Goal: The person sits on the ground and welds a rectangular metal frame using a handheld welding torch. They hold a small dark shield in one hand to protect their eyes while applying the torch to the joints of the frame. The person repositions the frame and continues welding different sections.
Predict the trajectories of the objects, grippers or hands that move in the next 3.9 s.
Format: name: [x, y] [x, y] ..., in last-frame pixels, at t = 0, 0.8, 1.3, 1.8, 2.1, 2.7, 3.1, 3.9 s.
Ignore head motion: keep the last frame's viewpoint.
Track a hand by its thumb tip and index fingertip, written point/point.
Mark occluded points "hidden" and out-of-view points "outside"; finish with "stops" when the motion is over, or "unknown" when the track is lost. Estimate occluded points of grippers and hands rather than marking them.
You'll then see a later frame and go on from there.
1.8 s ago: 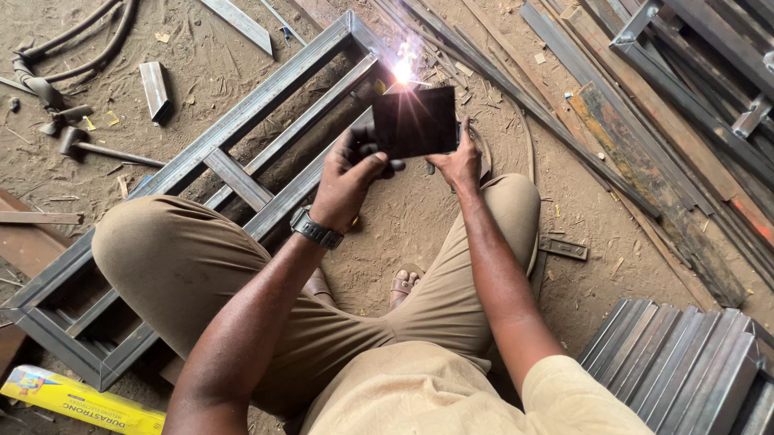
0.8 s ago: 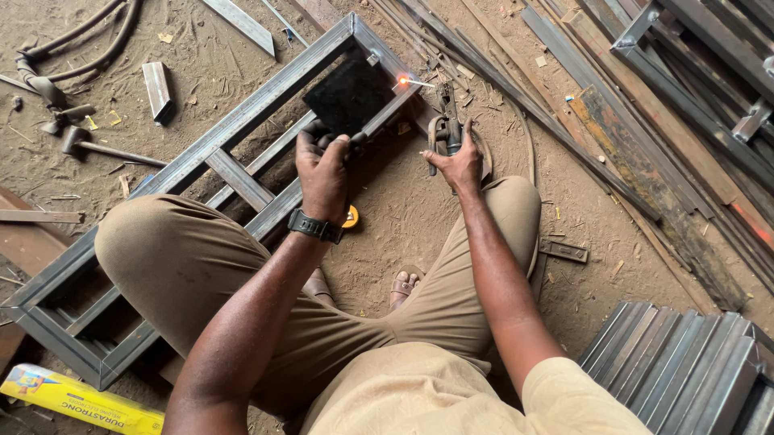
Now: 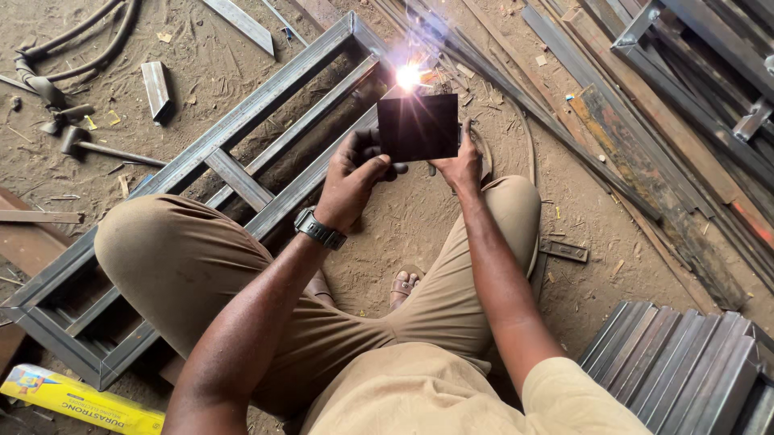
dark rectangular welding shield glass: [418, 127] [354, 98] [412, 126] [374, 105] [339, 97] [412, 121] [412, 121] [357, 100]
welding electrode holder with rod and cable: [460, 128] [450, 120] [452, 119] [449, 114] [448, 117] [457, 125] [458, 119] [446, 122]
left hand: [384, 157]/[385, 136] [345, 139]/[333, 122] [380, 161]/[378, 138] [353, 147]/[343, 125] [333, 138]/[321, 124] [378, 156]/[377, 135] [379, 159]/[376, 133] [346, 140]/[333, 121]

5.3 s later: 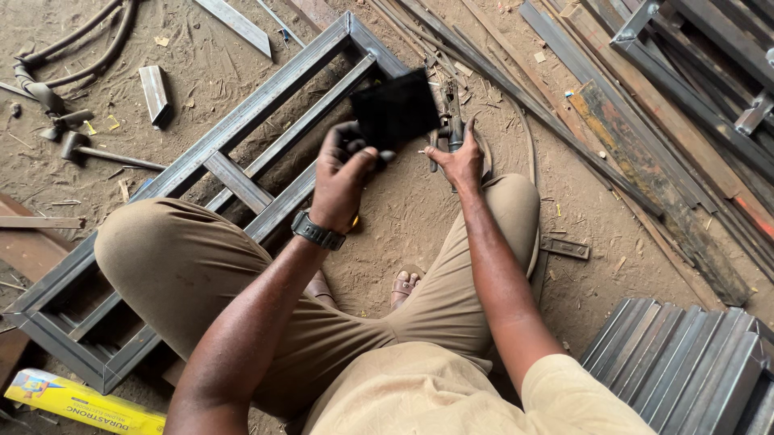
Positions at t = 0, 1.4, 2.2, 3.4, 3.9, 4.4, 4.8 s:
dark rectangular welding shield glass: [395, 110] [342, 97] [427, 132] [429, 137] [386, 106] [344, 98] [428, 138]
welding electrode holder with rod and cable: [451, 117] [453, 119] [456, 96] [452, 96] [457, 113] [451, 122] [450, 100]
left hand: [371, 152]/[364, 129] [339, 142]/[324, 125] [392, 166]/[390, 138] [391, 171]/[389, 141] [364, 152]/[353, 126] [340, 140]/[325, 124] [391, 169]/[390, 142]
right hand: [427, 148]/[477, 120] [429, 151]/[480, 122] [459, 124]/[451, 139] [437, 145]/[474, 117] [431, 145]/[482, 120] [428, 151]/[477, 124] [434, 146]/[456, 134]

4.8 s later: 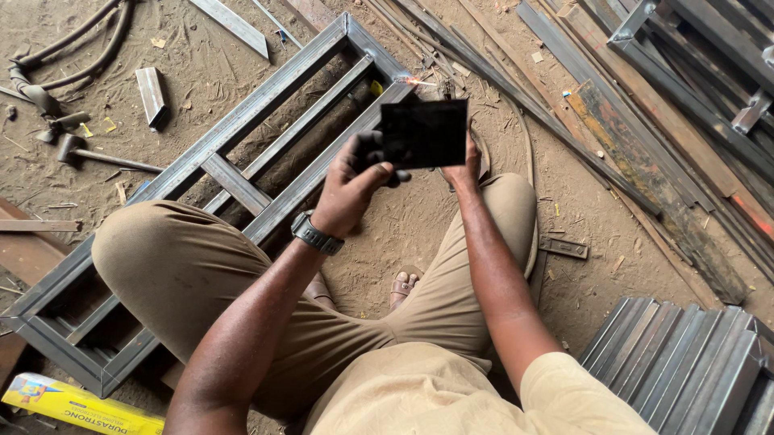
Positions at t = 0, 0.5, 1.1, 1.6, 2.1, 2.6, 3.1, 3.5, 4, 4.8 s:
dark rectangular welding shield glass: [423, 134] [428, 138] [334, 98] [430, 139] [354, 97] [361, 102] [403, 136] [353, 113] [354, 114] [389, 129]
welding electrode holder with rod and cable: [447, 94] [447, 96] [450, 117] [451, 97] [449, 115] [446, 118] [434, 89] [446, 116] [446, 122] [447, 132]
left hand: [387, 167]/[385, 140] [390, 169]/[389, 143] [330, 141]/[318, 126] [391, 171]/[389, 143] [344, 141]/[329, 121] [349, 145]/[336, 123] [370, 171]/[367, 147] [342, 154]/[328, 134] [345, 157]/[332, 137] [381, 178]/[381, 152]
right hand: [432, 141]/[455, 129] [434, 143]/[447, 130] [426, 146]/[477, 117] [440, 138]/[450, 131] [427, 145]/[465, 124] [424, 148]/[473, 118] [424, 139]/[463, 113] [423, 150]/[474, 119] [422, 152]/[475, 121] [433, 145]/[468, 117]

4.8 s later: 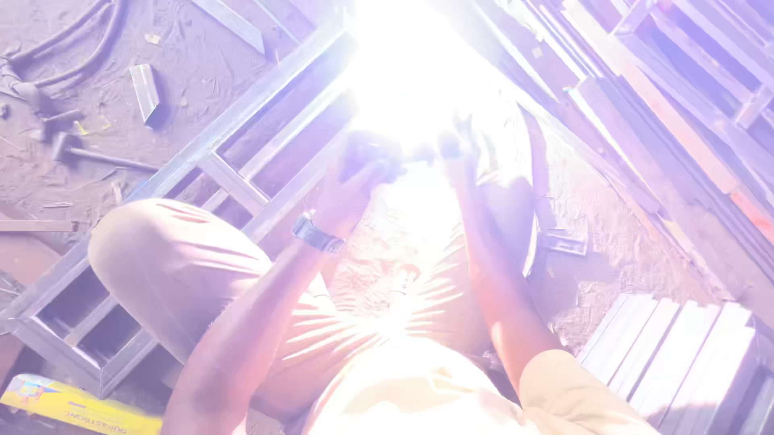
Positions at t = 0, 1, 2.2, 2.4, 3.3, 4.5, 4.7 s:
dark rectangular welding shield glass: [394, 116] [389, 113] [349, 103] [351, 102] [392, 117] [419, 136] [405, 137]
welding electrode holder with rod and cable: [449, 126] [447, 122] [448, 119] [448, 120] [442, 117] [459, 93] [460, 95]
left hand: [385, 165]/[385, 140] [367, 156]/[357, 131] [342, 145]/[327, 129] [343, 145]/[329, 126] [364, 160]/[358, 135] [392, 173]/[387, 142] [382, 175]/[372, 151]
right hand: [435, 139]/[469, 111] [423, 148]/[472, 121] [425, 149]/[474, 121] [425, 146]/[474, 120] [419, 145]/[464, 110] [438, 132]/[468, 109] [444, 128]/[473, 110]

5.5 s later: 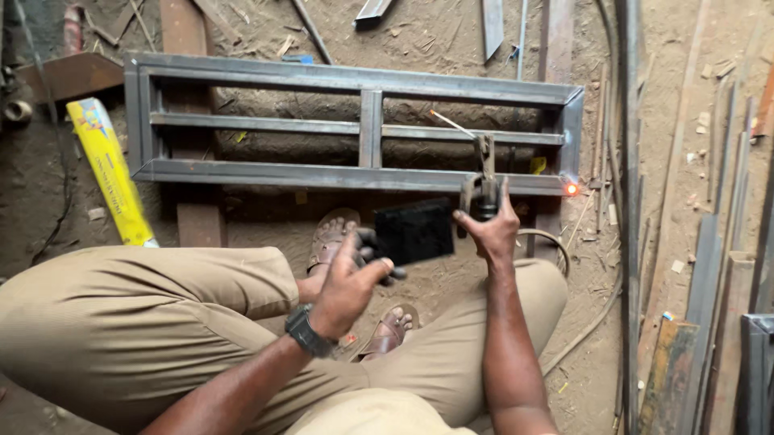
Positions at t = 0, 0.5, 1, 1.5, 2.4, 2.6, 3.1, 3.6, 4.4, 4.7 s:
dark rectangular welding shield glass: [414, 232] [303, 144] [262, 140] [277, 123] [270, 121] [285, 122] [356, 136] [358, 137] [361, 141] [331, 127]
welding electrode holder with rod and cable: [484, 181] [451, 157] [453, 107] [408, 127] [409, 114] [407, 113] [406, 105] [396, 83] [397, 86] [414, 108]
left hand: [389, 261]/[384, 241] [297, 181]/[286, 168] [265, 178]/[252, 159] [280, 158]/[265, 145] [282, 161]/[262, 151] [291, 162]/[269, 144] [337, 174]/[327, 150] [339, 173]/[330, 148] [339, 176]/[330, 151] [320, 169]/[309, 148]
right hand: [458, 212]/[512, 174] [435, 203]/[486, 148] [447, 157]/[486, 92] [393, 163]/[440, 121] [398, 152]/[436, 108] [397, 153]/[436, 108] [399, 157]/[432, 110] [399, 156]/[435, 109] [397, 156]/[435, 109] [401, 147]/[442, 103]

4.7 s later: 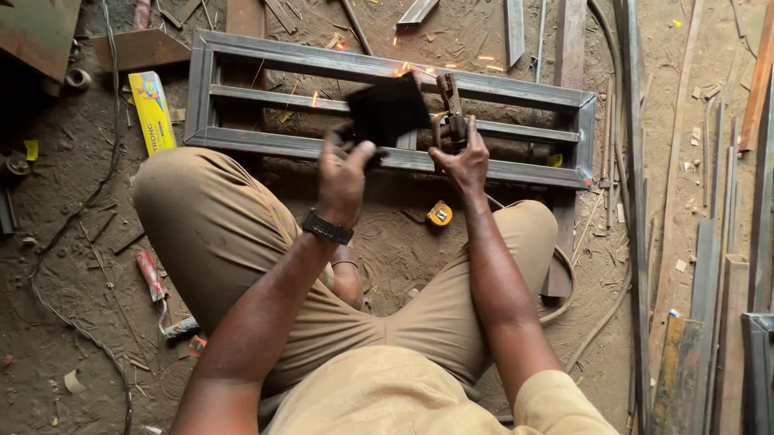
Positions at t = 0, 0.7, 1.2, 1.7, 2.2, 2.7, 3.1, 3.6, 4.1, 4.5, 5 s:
dark rectangular welding shield glass: [388, 109] [400, 109] [419, 125] [419, 126] [414, 123] [330, 96] [355, 98] [425, 128] stops
welding electrode holder with rod and cable: [451, 116] [450, 119] [444, 88] [445, 87] [465, 133] [456, 116] [452, 119] [447, 90] stops
left hand: [369, 147]/[362, 125] [379, 150]/[373, 127] [393, 158]/[389, 134] [392, 159]/[389, 135] [389, 156]/[384, 130] [336, 135]/[317, 117] [350, 138]/[336, 117] [394, 158]/[393, 136] stops
right hand: [431, 150]/[479, 117] [430, 152]/[476, 121] [433, 154]/[472, 120] [431, 152]/[477, 121] [462, 135]/[463, 133] [437, 148]/[484, 118] [435, 151]/[480, 122] [429, 146]/[476, 121] [432, 146]/[471, 118] [438, 158]/[474, 119] [437, 150]/[474, 119]

